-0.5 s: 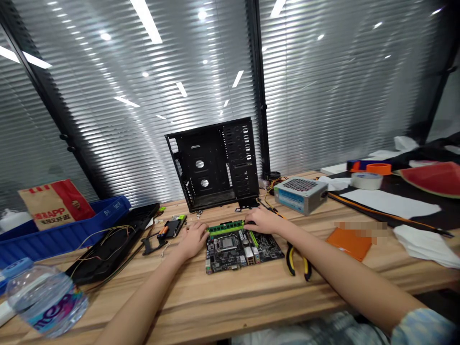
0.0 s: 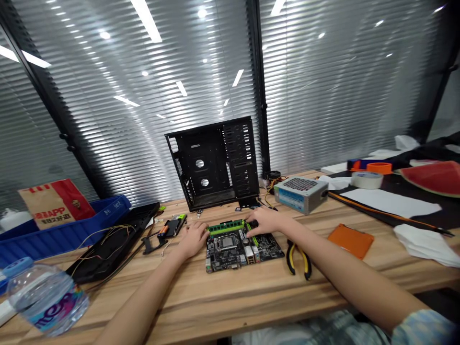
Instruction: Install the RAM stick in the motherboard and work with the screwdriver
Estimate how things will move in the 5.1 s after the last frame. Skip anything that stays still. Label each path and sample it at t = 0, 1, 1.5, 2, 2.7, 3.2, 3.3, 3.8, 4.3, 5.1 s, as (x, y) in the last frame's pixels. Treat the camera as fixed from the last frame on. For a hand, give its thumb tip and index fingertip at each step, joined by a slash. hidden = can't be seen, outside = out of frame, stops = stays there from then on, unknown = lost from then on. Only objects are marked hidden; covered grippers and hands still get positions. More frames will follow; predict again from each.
right hand: (246, 237)/(248, 227) (252, 245)/(247, 226) (252, 245)/(243, 220) (252, 245)/(243, 219) (251, 246)/(241, 217) (251, 245)/(240, 214) (251, 244)/(239, 213) (251, 244)/(238, 212) (252, 244)/(238, 212) (252, 245)/(239, 216)

